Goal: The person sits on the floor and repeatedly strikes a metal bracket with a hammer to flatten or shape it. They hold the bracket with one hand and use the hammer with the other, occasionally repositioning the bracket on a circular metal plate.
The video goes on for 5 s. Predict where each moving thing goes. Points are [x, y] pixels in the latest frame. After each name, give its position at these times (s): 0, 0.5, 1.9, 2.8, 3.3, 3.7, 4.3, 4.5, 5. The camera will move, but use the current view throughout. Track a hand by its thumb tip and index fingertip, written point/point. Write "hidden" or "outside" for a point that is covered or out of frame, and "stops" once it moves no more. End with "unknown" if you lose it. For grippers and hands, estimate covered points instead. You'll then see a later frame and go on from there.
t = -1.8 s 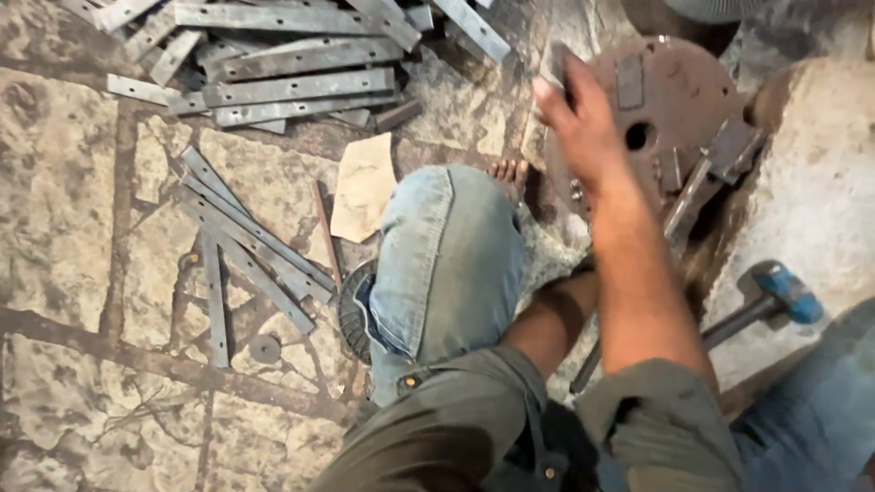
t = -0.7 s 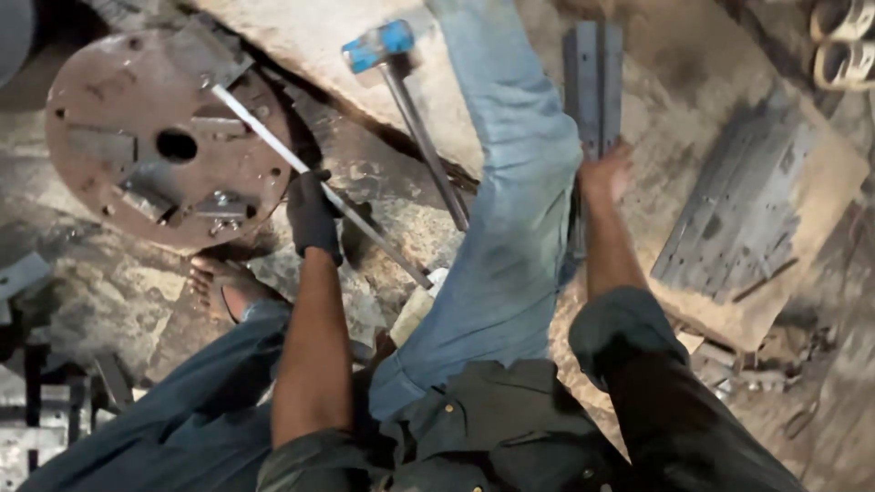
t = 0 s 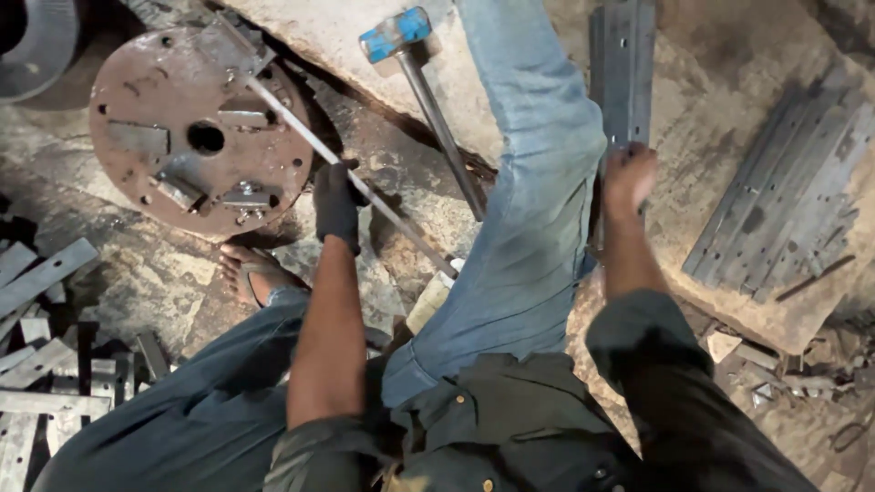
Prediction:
blue-headed hammer: [425, 96] [425, 96] [425, 96] [425, 96] [425, 96] [425, 96] [425, 96] [425, 96] [418, 79]
long flat metal strip with holes: [622, 96] [614, 50] [366, 128] [364, 128] [367, 133] [382, 123] [375, 117] [373, 106] [335, 89]
thin straight metal bar: [350, 176] [305, 153] [322, 163] [316, 164] [324, 166] [299, 164] [321, 198] [307, 183] [262, 128]
left hand: [338, 163]/[352, 163] [287, 103]/[308, 93] [330, 95]/[320, 75] [330, 94]/[325, 73] [334, 96]/[329, 79] [333, 136]/[329, 133] [351, 191]/[350, 194] [348, 166]/[362, 180] [338, 124]/[362, 140]
right hand: [616, 150]/[633, 146] [633, 62]/[611, 49] [355, 128]/[353, 111] [354, 131]/[358, 107] [354, 128]/[355, 109] [368, 138]/[379, 116] [373, 127]/[377, 117] [371, 109]/[373, 101] [416, 127]/[435, 104]

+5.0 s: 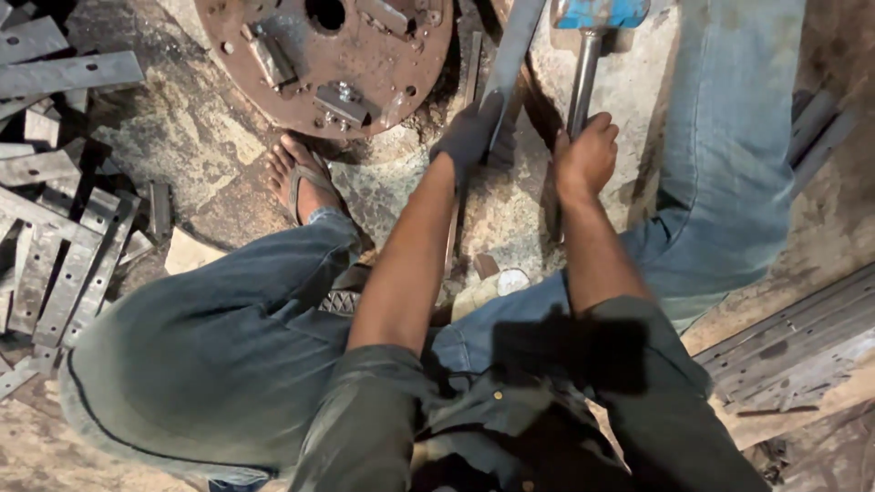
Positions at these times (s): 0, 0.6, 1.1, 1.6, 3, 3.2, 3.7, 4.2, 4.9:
blue-headed hammer: [585, 75] [685, 34] [657, 52] [593, 71] [638, 63] [634, 47] [629, 42] [637, 41] [730, 27]
long flat metal strip with holes: [514, 48] [549, 22] [536, 27] [524, 41] [519, 57] [523, 59] outside outside [556, 8]
left hand: [497, 89]/[508, 118] [533, 53]/[532, 91] [522, 71]/[509, 103] [512, 80]/[499, 116] [497, 160]/[496, 200] [496, 164]/[494, 202] [503, 82]/[494, 105] [590, 7]/[617, 59] [542, 74]/[520, 69]
right hand: [559, 128]/[596, 118] [623, 113]/[611, 120] [602, 117]/[604, 133] [563, 121]/[581, 132] [587, 95]/[594, 109] [594, 58]/[608, 63] [586, 79]/[595, 96] [584, 87]/[575, 96] [621, 91]/[640, 83]

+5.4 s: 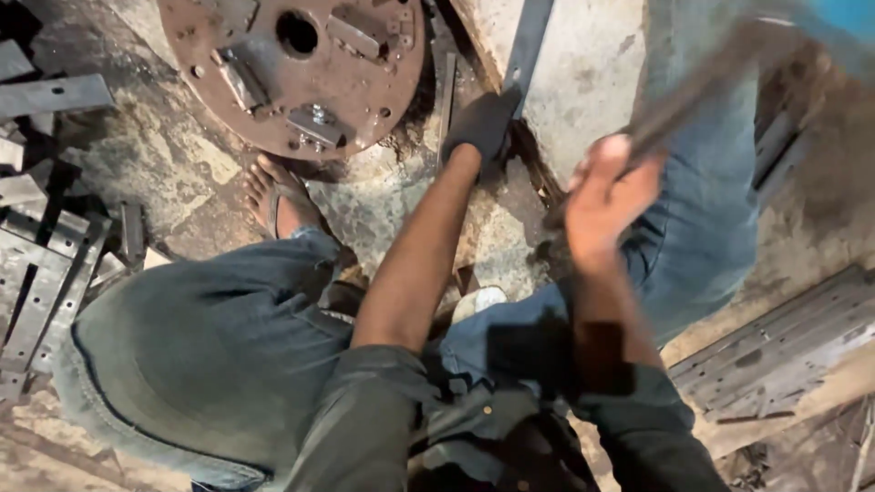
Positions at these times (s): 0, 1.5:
blue-headed hammer: [704, 85] [570, 57]
left hand: [518, 92]/[510, 123] [506, 126]/[504, 164]
right hand: [601, 140]/[592, 147] [555, 92]/[579, 94]

